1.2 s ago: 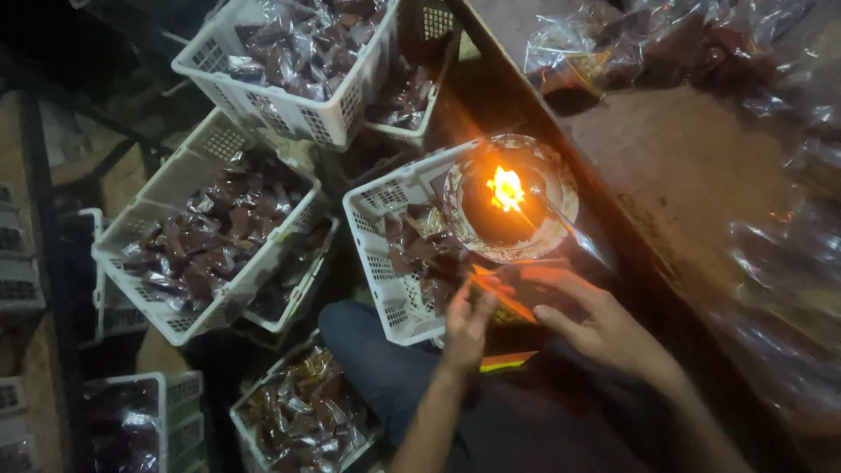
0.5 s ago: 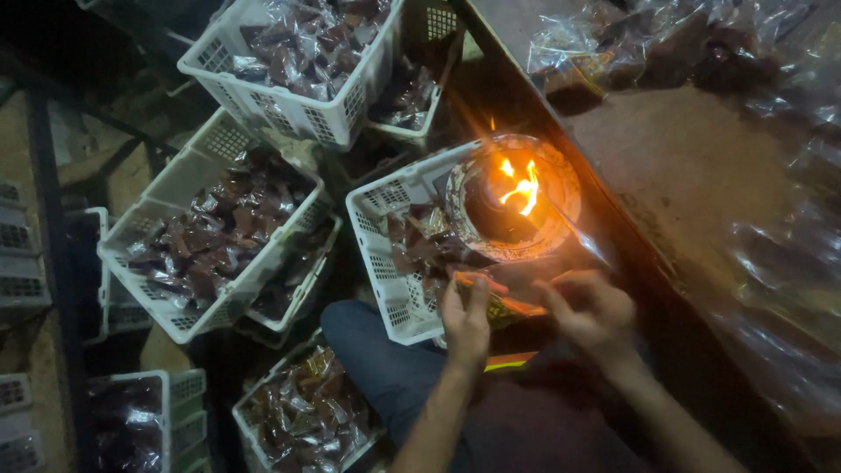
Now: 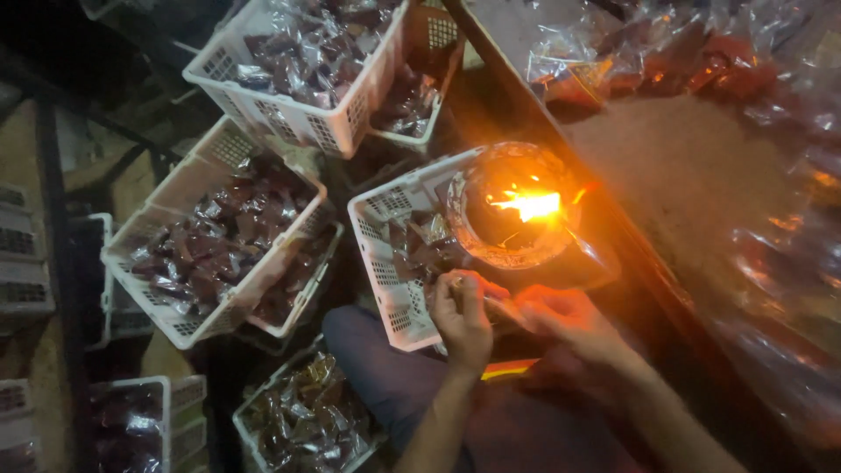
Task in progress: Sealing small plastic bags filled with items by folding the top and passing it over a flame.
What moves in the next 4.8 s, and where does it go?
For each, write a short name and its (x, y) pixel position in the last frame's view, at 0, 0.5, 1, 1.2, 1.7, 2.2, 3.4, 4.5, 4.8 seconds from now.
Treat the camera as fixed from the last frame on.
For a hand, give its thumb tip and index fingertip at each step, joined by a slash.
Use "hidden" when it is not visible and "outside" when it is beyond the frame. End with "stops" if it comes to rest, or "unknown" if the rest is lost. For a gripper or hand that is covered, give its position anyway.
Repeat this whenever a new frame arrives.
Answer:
clear plastic bag of brown pieces with yellow label: (502, 307) (502, 288) (501, 277) (514, 283) hidden hidden hidden hidden hidden
clear plastic bag of brown pieces with yellow label: (570, 76) (570, 76) (570, 76) (570, 76) (570, 76) (589, 103) (523, 291) (490, 293) (499, 301)
clear plastic bag of brown pieces: hidden hidden hidden hidden hidden (656, 59) (675, 160) stops
left hand: (461, 269)/(475, 284) (474, 262)/(490, 266) (485, 259)/(476, 255) (490, 267)/(486, 262) (430, 302)/(427, 300) (458, 309)/(456, 304) (511, 298)/(507, 273) (485, 301)/(486, 285) (486, 294)/(485, 282)
right hand: (519, 308)/(517, 330) (515, 257)/(510, 260) (512, 249)/(512, 272) (536, 257)/(532, 286) (585, 96)/(578, 22) (586, 133)/(578, 103) (551, 299)/(554, 274) (510, 313)/(504, 296) (512, 327)/(504, 335)

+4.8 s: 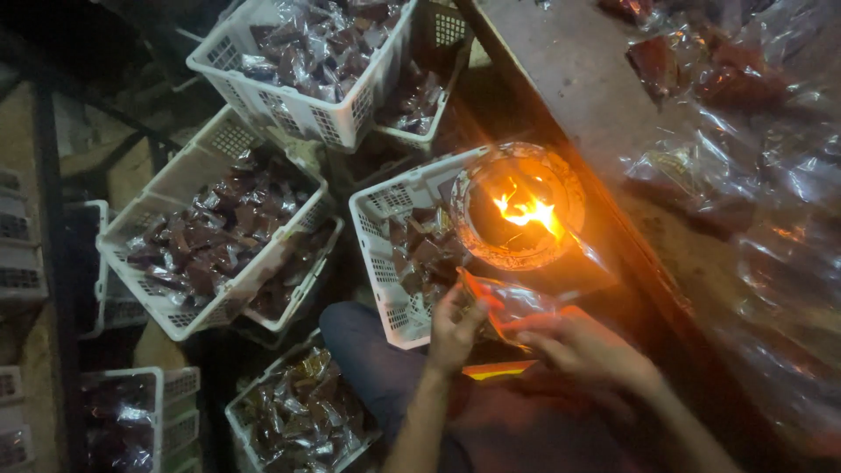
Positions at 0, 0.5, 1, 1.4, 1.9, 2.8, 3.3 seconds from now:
clear plastic bag of brown pieces with yellow label: (506, 307) (503, 301) (502, 302) (497, 295) (525, 276) hidden hidden
left hand: (490, 299)/(489, 288) (473, 284)/(486, 291) (483, 277)/(476, 306) (443, 263)/(462, 275) (495, 270)/(505, 277) (441, 300)/(435, 300) (455, 318)/(455, 317)
right hand: (516, 334)/(507, 341) (530, 281)/(533, 284) (521, 287)/(524, 305) (515, 301)/(518, 312) (524, 233)/(519, 245) (566, 245)/(583, 220) (588, 253)/(589, 257)

